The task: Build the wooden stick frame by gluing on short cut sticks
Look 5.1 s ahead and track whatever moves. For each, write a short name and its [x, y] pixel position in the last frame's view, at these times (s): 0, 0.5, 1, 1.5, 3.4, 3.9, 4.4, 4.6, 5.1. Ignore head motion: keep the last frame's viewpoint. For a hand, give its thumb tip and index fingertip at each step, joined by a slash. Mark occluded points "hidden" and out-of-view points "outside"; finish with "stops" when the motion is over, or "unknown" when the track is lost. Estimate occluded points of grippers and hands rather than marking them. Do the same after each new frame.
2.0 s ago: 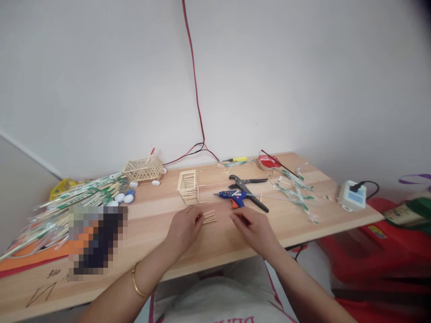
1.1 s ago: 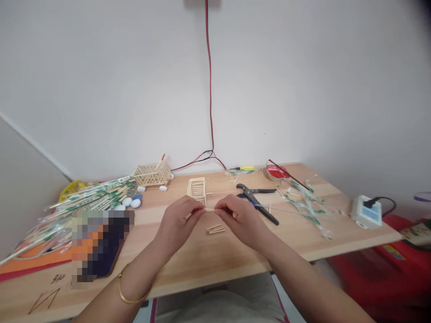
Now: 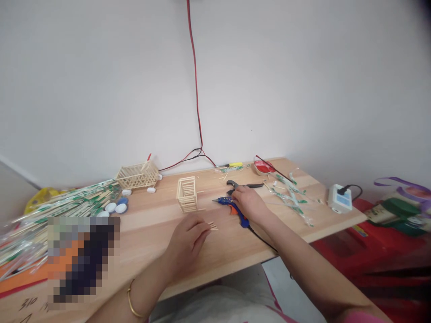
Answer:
short cut wooden stick: hidden hidden hidden [192, 210] [191, 192] stops
left hand: [207, 231]/[212, 231] [202, 229]/[207, 229] [200, 229]/[205, 227] [186, 215]/[190, 212] [185, 195]/[188, 192] [185, 196]/[188, 193] [188, 199]/[192, 195] stops
right hand: [233, 198]/[232, 201] [270, 185]/[269, 185] [236, 214]/[242, 213] [237, 214]/[241, 214] [227, 208]/[228, 218] [222, 208]/[228, 219] [221, 210]/[227, 221] stops

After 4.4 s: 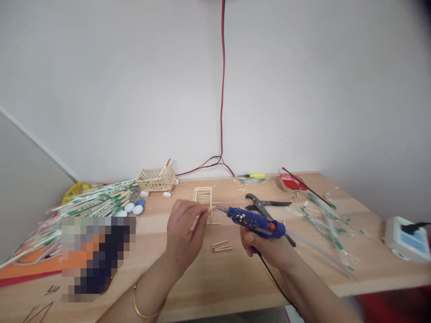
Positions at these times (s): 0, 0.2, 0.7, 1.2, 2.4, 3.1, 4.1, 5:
blue hot glue gun: [254, 222] [254, 222] [252, 224] [246, 235] [251, 217] [249, 220] [249, 215] [249, 215]
short cut wooden stick: [209, 209] [209, 210] [209, 211] [194, 206] [191, 199] hidden hidden hidden
left hand: [204, 214]/[209, 212] [206, 216]/[210, 213] [207, 217]/[211, 214] [196, 206]/[195, 209] [190, 198]/[191, 197] [203, 192]/[204, 195] [204, 190]/[204, 195] [198, 189]/[202, 188]
right hand: [242, 235]/[248, 247] [242, 236]/[248, 248] [239, 237]/[247, 248] [234, 249]/[244, 252] [242, 219]/[243, 223] [253, 235]/[256, 230] [243, 260]/[237, 247] [244, 260]/[237, 249]

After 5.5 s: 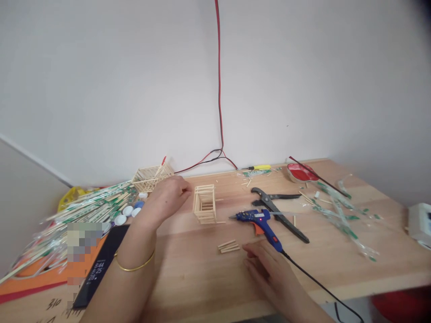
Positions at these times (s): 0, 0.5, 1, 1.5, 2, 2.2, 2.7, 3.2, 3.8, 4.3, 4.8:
left hand: [186, 191]/[190, 197] [190, 191]/[188, 201] [192, 191]/[189, 201] [192, 190]/[190, 199] [189, 191]/[190, 198] [188, 193]/[186, 198] [195, 190]/[198, 193] [193, 190]/[194, 196] [194, 189]/[193, 192] [174, 172]/[166, 191] [209, 317]/outside
right hand: [251, 260]/[243, 252] [224, 206]/[221, 201] [215, 205]/[215, 200] [212, 204]/[214, 200] [213, 203]/[214, 202] [213, 203]/[214, 201] [213, 204]/[214, 201] [213, 204]/[214, 201] [213, 203]/[213, 201] [223, 201]/[224, 199] [266, 237]/[261, 236]

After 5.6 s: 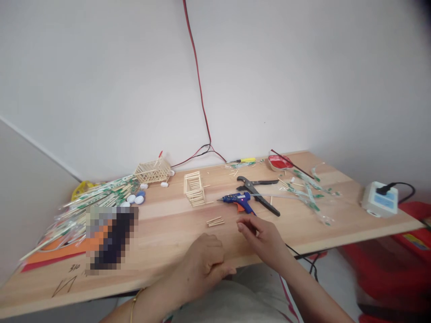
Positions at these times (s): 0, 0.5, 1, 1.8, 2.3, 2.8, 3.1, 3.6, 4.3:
blue hot glue gun: [238, 199] [238, 199] [239, 200] [256, 188] [260, 202] [258, 222] [258, 222] [257, 221] [262, 226]
short cut wooden stick: hidden [217, 219] [219, 215] [223, 208] [220, 203] [220, 204] [220, 205] [220, 205] [214, 201]
left hand: [236, 267]/[220, 274] [216, 237]/[219, 236] [209, 222]/[212, 223] [223, 209]/[226, 213] [223, 205]/[222, 204] [219, 205]/[224, 208] [220, 206]/[225, 209] [220, 207]/[225, 209] [215, 200]/[218, 201]
right hand: [240, 224]/[237, 227] [236, 230]/[233, 234] [247, 212]/[253, 209] [251, 207]/[252, 204] [255, 217]/[251, 213] [246, 231]/[253, 236] [244, 232]/[254, 238] [244, 230]/[258, 239] [248, 237]/[261, 244]

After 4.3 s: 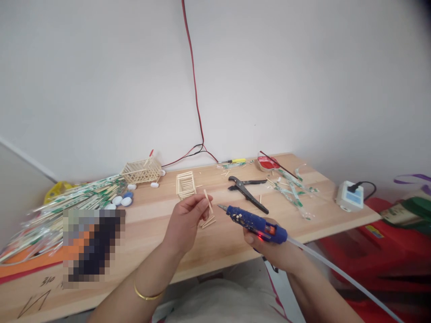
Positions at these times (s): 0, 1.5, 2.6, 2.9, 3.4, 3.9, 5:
blue hot glue gun: [255, 223] [234, 206] [228, 199] stops
short cut wooden stick: [208, 201] [181, 178] hidden hidden hidden hidden hidden
left hand: [209, 200]/[212, 200] [181, 178]/[184, 178] [185, 178]/[186, 182] [185, 178]/[186, 182] [185, 180]/[186, 182] [170, 177]/[173, 181] [173, 180]/[172, 188]
right hand: [241, 235]/[253, 242] [236, 216]/[241, 209] [232, 232]/[228, 226] [232, 232]/[228, 226] [232, 233]/[227, 227] [231, 232]/[227, 227] [198, 192]/[193, 186]

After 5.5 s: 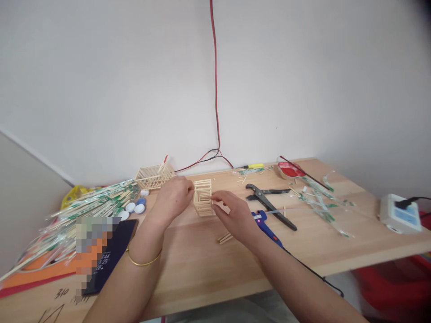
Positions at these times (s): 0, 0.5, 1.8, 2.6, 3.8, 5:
blue hot glue gun: [259, 217] [259, 217] [256, 221] [256, 221] [267, 213] [270, 224]
short cut wooden stick: hidden hidden hidden hidden [227, 237] [223, 218]
left hand: [190, 189]/[189, 197] [190, 188]/[190, 196] [219, 233]/[220, 237] [218, 232]/[219, 235] [246, 247]/[235, 211] [227, 223]/[224, 220]
right hand: [216, 205]/[211, 200] [215, 205]/[210, 200] [265, 232]/[270, 229] [266, 232]/[263, 226] [250, 227]/[250, 224] [255, 241]/[264, 243]

